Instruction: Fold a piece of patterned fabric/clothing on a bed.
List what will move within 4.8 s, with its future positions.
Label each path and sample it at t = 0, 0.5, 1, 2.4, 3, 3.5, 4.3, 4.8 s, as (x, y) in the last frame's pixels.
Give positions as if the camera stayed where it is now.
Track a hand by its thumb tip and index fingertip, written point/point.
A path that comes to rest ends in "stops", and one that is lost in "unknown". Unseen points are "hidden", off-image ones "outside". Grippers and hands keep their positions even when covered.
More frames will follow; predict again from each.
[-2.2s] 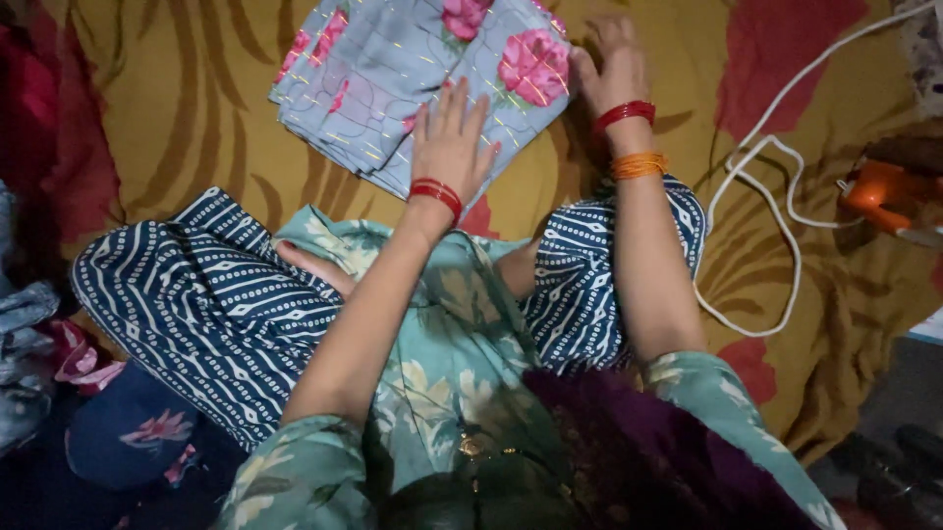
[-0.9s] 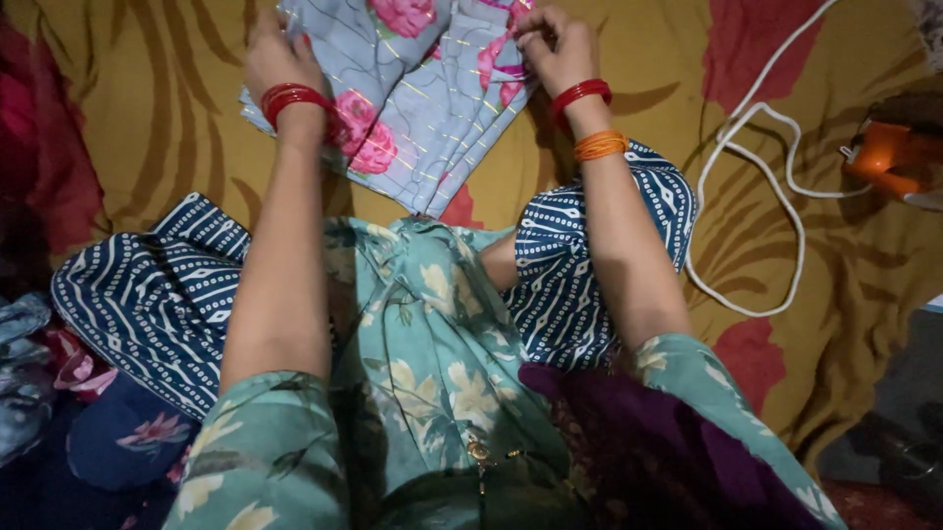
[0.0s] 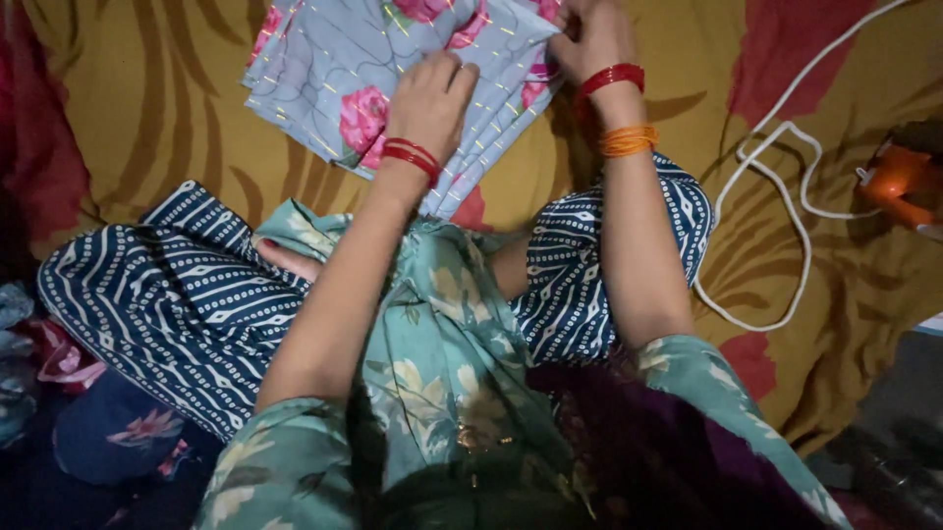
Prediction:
left hand: (458, 91)/(465, 59) (482, 135)/(469, 80) (416, 125)/(373, 55) (387, 109)/(348, 57) (377, 103)/(336, 59) (387, 110)/(344, 59) (447, 179)/(435, 160) (412, 154)/(392, 142)
right hand: (551, 36)/(560, 23) (532, 34)/(546, 19) (462, 31)/(474, 14) (414, 56)/outside (367, 39)/outside outside (538, 68)/(529, 58) (524, 15)/outside

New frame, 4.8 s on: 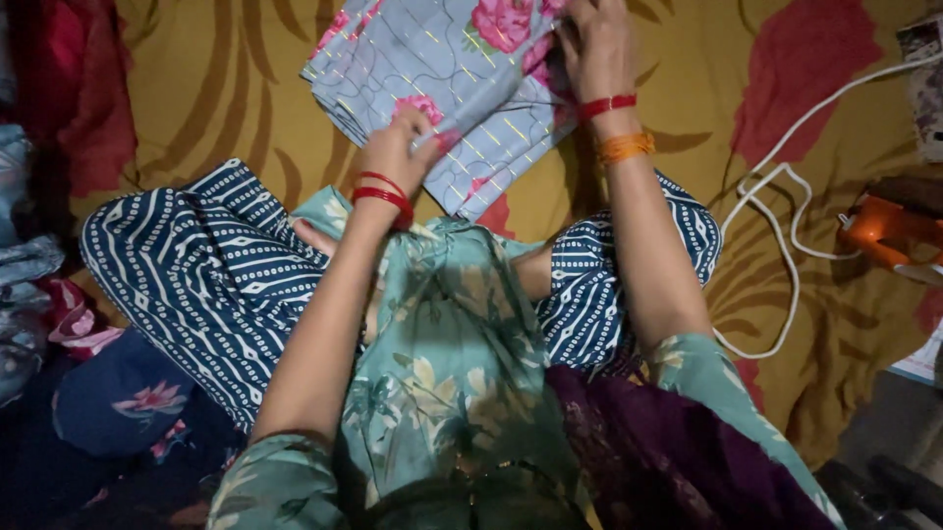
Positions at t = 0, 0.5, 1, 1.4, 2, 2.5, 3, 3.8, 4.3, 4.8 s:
light blue fabric with pink roses: (445, 85) (456, 79) (463, 77) (463, 77) (468, 78) (466, 80) (463, 81) (447, 82) (457, 90) (458, 83)
left hand: (440, 146)/(422, 133) (462, 117)/(465, 68) (454, 78)/(439, 30) (483, 63)/outside outside/(404, 2) (437, 40)/(437, 18) outside outside unknown

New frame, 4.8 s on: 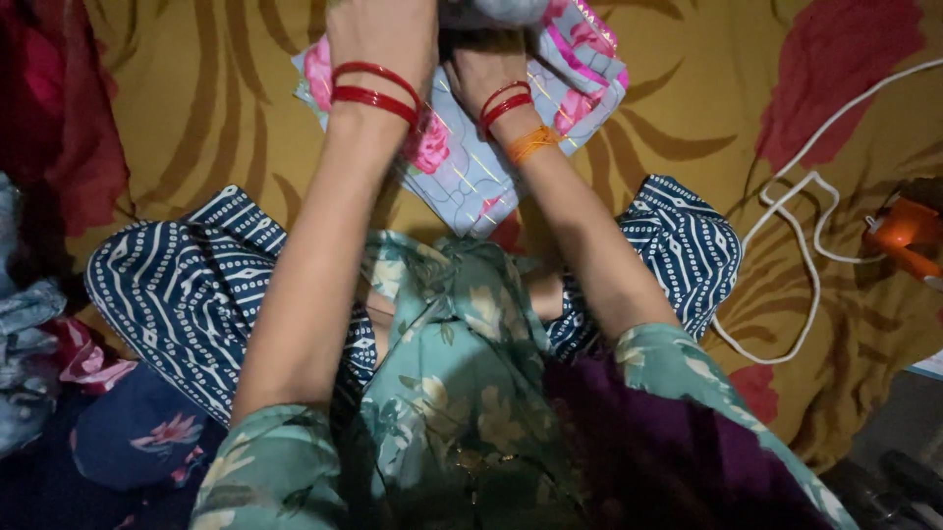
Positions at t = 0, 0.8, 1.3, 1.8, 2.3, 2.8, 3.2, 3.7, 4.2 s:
light blue fabric with pink roses: (460, 100) (456, 84) (458, 99) (483, 117) (472, 112) (471, 96) (479, 102) (486, 113) (486, 115)
left hand: (415, 1)/outside (444, 89)/(460, 43) (473, 94)/(475, 56) (457, 142)/(472, 97) (475, 187)/(476, 127) (520, 202)/(519, 142) (506, 174)/(502, 159) (462, 132)/(451, 129) (494, 149)/(505, 125)
right hand: (443, 58)/(453, 33) (503, 91)/(505, 62) (593, 62)/outside (552, 111)/(533, 77) (562, 108)/(545, 68) (626, 97)/(621, 90) (588, 105)/(594, 120) (571, 86)/(568, 82) (523, 133)/(523, 76)

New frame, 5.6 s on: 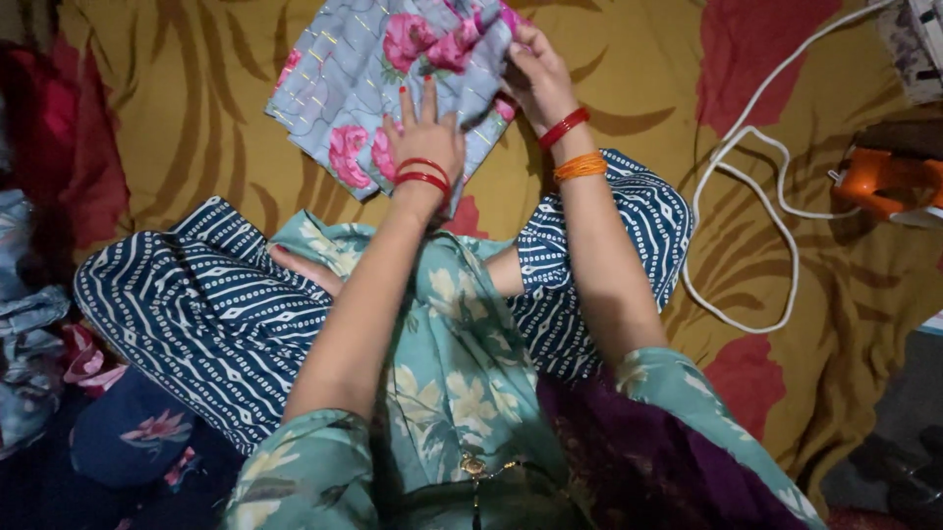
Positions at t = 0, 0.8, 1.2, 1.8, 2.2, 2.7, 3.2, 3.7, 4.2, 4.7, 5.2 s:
left hand: (459, 136)/(450, 116) (432, 113)/(426, 102) (465, 157)/(456, 141) (381, 108)/(358, 60) (429, 173)/(425, 156) (376, 125)/(354, 79) (438, 157)/(444, 141) (431, 169)/(434, 162) (416, 146)/(402, 135) (353, 119)/(317, 80) (351, 111)/(341, 97)
right hand: (514, 46)/(508, 30) (562, 27)/(530, 22) (544, 57)/(547, 44) (469, 91)/(469, 38) (522, 78)/(518, 70) (459, 128)/(472, 70) (512, 44)/(500, 60) (508, 75)/(516, 38) (491, 72)/(496, 36) (461, 99)/(456, 80) (468, 87)/(465, 77)

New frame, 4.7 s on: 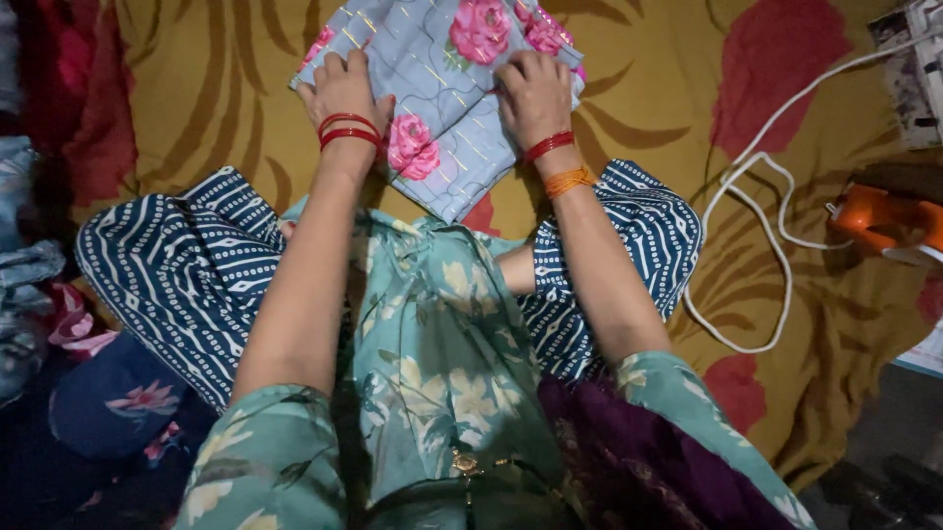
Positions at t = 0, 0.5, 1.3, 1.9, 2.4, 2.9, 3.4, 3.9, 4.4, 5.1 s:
left hand: (389, 101)/(358, 58) (389, 92)/(381, 77) (462, 175)/(463, 166) (402, 84)/(388, 47) (411, 99)/(390, 72) (464, 154)/(471, 143) (472, 171)/(477, 162) (444, 133)/(439, 128) (432, 117)/(427, 97) (483, 188)/(479, 178)
right hand: (501, 91)/(498, 72) (510, 79)/(508, 69) (563, 63)/(572, 53) (489, 105)/(491, 70) (504, 87)/(513, 51) (531, 53)/(560, 44) (568, 81)/(575, 46) (577, 74)/(589, 39) (527, 64)/(538, 49) (578, 98)/(581, 62)

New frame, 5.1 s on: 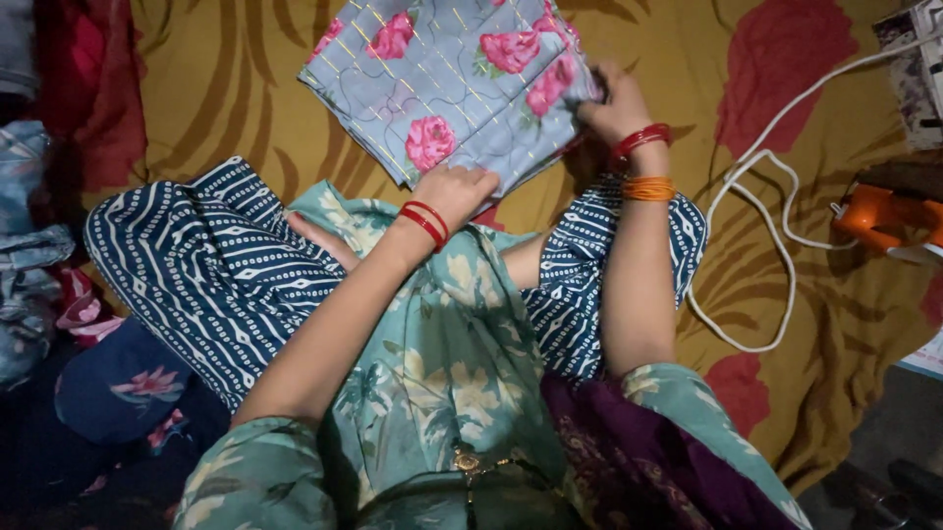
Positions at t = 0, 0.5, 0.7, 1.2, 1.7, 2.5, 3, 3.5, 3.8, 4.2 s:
light blue fabric with pink roses: (449, 85) (454, 89) (447, 90) (450, 94) (456, 94) (457, 93) (457, 93) (445, 94) (431, 97) (448, 99)
left hand: (486, 193)/(483, 184) (466, 139)/(458, 114) (459, 175)/(460, 123) (420, 130)/(425, 109) (481, 195)/(487, 187) (437, 156)/(422, 106) (432, 145)/(421, 116) (421, 139)/(420, 123) (431, 148)/(433, 131) (442, 137)/(431, 120)
right hand: (580, 107)/(584, 73) (536, 104)/(526, 86) (552, 92)/(550, 82) (537, 81)/(533, 52) (540, 98)/(536, 97) (577, 93)/(577, 96) (522, 68)/(526, 69) (521, 39)/(512, 33) (532, 52)/(531, 45) (555, 49)/(545, 32)

